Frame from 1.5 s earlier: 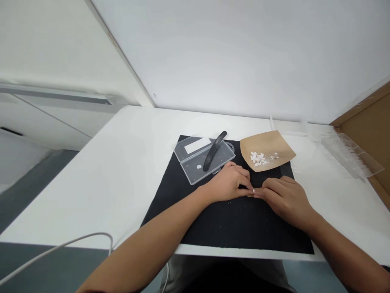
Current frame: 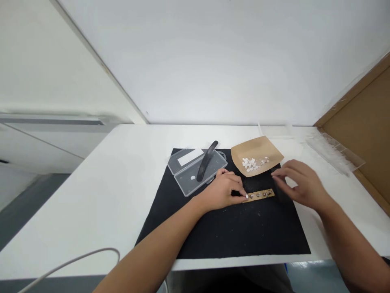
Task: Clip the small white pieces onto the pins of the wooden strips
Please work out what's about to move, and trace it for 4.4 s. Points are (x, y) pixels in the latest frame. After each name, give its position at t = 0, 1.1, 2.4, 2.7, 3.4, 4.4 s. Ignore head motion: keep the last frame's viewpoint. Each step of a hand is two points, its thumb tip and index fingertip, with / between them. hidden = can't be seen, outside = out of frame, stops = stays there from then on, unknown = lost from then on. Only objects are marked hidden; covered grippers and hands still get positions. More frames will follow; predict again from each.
small white piece: hidden hidden (283, 166) (283, 168) (288, 168) (261, 193)
left hand: (249, 201)/(246, 200) (249, 201)/(245, 200) (248, 201)/(245, 200) (248, 200)/(245, 199) (252, 204)/(249, 193) (258, 197)/(260, 195)
right hand: (277, 178)/(274, 177) (286, 170)/(286, 171) (287, 169)/(284, 166) (287, 171)/(286, 168) (289, 171)/(295, 172) (261, 197)/(269, 197)

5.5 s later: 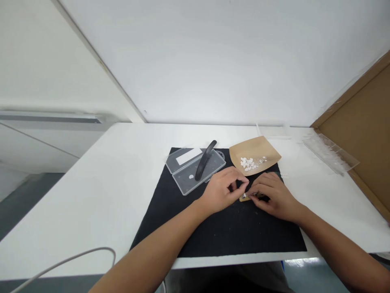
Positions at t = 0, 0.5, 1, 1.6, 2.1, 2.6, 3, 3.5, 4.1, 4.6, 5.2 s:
small white piece: (247, 193) (249, 194) (248, 191) (248, 191) (247, 187) (248, 186) (249, 185) (254, 189) (256, 191) (257, 188) (252, 189)
left hand: (246, 183)/(248, 183) (246, 185)/(248, 185) (245, 185)/(247, 185) (245, 186)/(247, 186) (245, 185)/(247, 184) (245, 185)/(247, 184) (246, 186)/(248, 186) (253, 191)/(253, 190) (255, 193)/(254, 193) (253, 194)/(252, 186) (252, 193)/(250, 194)
right hand: (254, 195)/(250, 196) (254, 194)/(250, 195) (253, 194)/(250, 194) (251, 193)/(249, 192) (252, 192)/(249, 190) (250, 191)/(248, 185) (251, 193)/(251, 185) (257, 190)/(255, 188) (258, 192)/(256, 193) (261, 188)/(260, 188) (257, 189)/(257, 190)

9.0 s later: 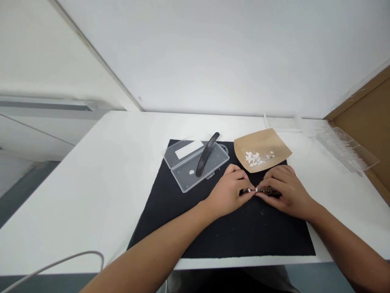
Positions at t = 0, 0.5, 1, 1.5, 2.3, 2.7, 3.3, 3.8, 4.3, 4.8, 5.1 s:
small white piece: hidden hidden hidden (288, 172) (287, 171) (286, 170) (289, 168) (272, 187) (266, 191) stops
left hand: (257, 191)/(256, 193) (256, 196)/(255, 189) (255, 197)/(255, 189) (254, 197)/(255, 190) (255, 197)/(254, 189) (255, 197)/(254, 189) (254, 197)/(254, 186) (269, 208)/(270, 194) (267, 197)/(269, 196) stops
right hand: (260, 191)/(260, 189) (279, 178)/(277, 173) (303, 172)/(303, 171) (292, 177)/(291, 174) (291, 173)/(292, 177) (292, 172)/(291, 176) (291, 171)/(293, 175) (274, 188)/(274, 189) (267, 192)/(266, 195) stops

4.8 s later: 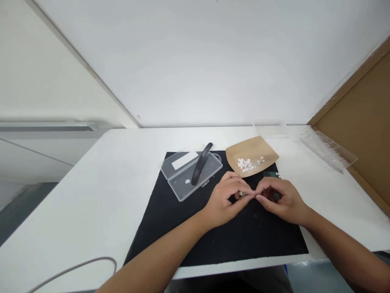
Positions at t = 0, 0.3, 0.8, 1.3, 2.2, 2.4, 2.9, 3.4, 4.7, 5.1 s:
small white piece: (255, 194) (256, 194) (264, 188) (264, 191) (263, 191) (262, 191) (262, 192) (261, 192) (265, 192) (265, 192)
left hand: (254, 196)/(256, 195) (255, 197)/(257, 195) (258, 199)/(258, 191) (261, 196)/(260, 186) (261, 194)/(260, 190) (261, 194)/(259, 190) (261, 194)/(259, 189) (260, 194)/(259, 189) (279, 238)/(281, 213) (280, 249)/(280, 216)
right hand: (257, 198)/(256, 197) (258, 196)/(257, 198) (267, 189)/(266, 190) (267, 192)/(267, 193) (269, 192)/(268, 194) (268, 192)/(267, 194) (267, 193)/(265, 195) (267, 194)/(267, 196) (282, 177)/(280, 175) (281, 175)/(279, 177)

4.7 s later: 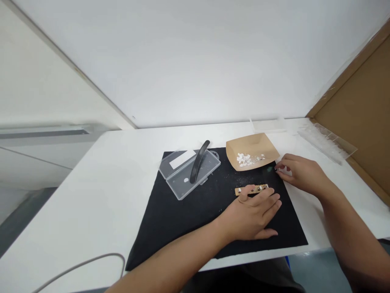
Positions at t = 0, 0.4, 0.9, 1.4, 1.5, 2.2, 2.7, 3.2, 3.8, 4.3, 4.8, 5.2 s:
small white piece: (276, 168) (275, 168) (276, 167) (276, 166) (277, 166) (281, 165) (269, 178) (263, 187) (262, 188) (261, 187) (264, 187) (267, 184)
left hand: (278, 232)/(280, 207) (279, 242)/(279, 210) (279, 242)/(279, 211) (280, 245)/(278, 211) (280, 245)/(277, 210) (279, 247)/(277, 209) (270, 203)/(271, 197) (262, 192)/(263, 190) (258, 190)/(261, 190) (258, 188)/(261, 188) (262, 190)/(263, 189) (259, 187)/(262, 185)
right hand: (281, 171)/(278, 170) (280, 169)/(278, 171) (279, 167)/(279, 170) (280, 167)/(281, 171) (280, 167)/(281, 171) (283, 167)/(284, 168) (269, 179)/(271, 180) (261, 187)/(263, 188) (263, 186)/(264, 185) (263, 188)/(262, 188) (265, 184)/(265, 189) (270, 183)/(271, 187)

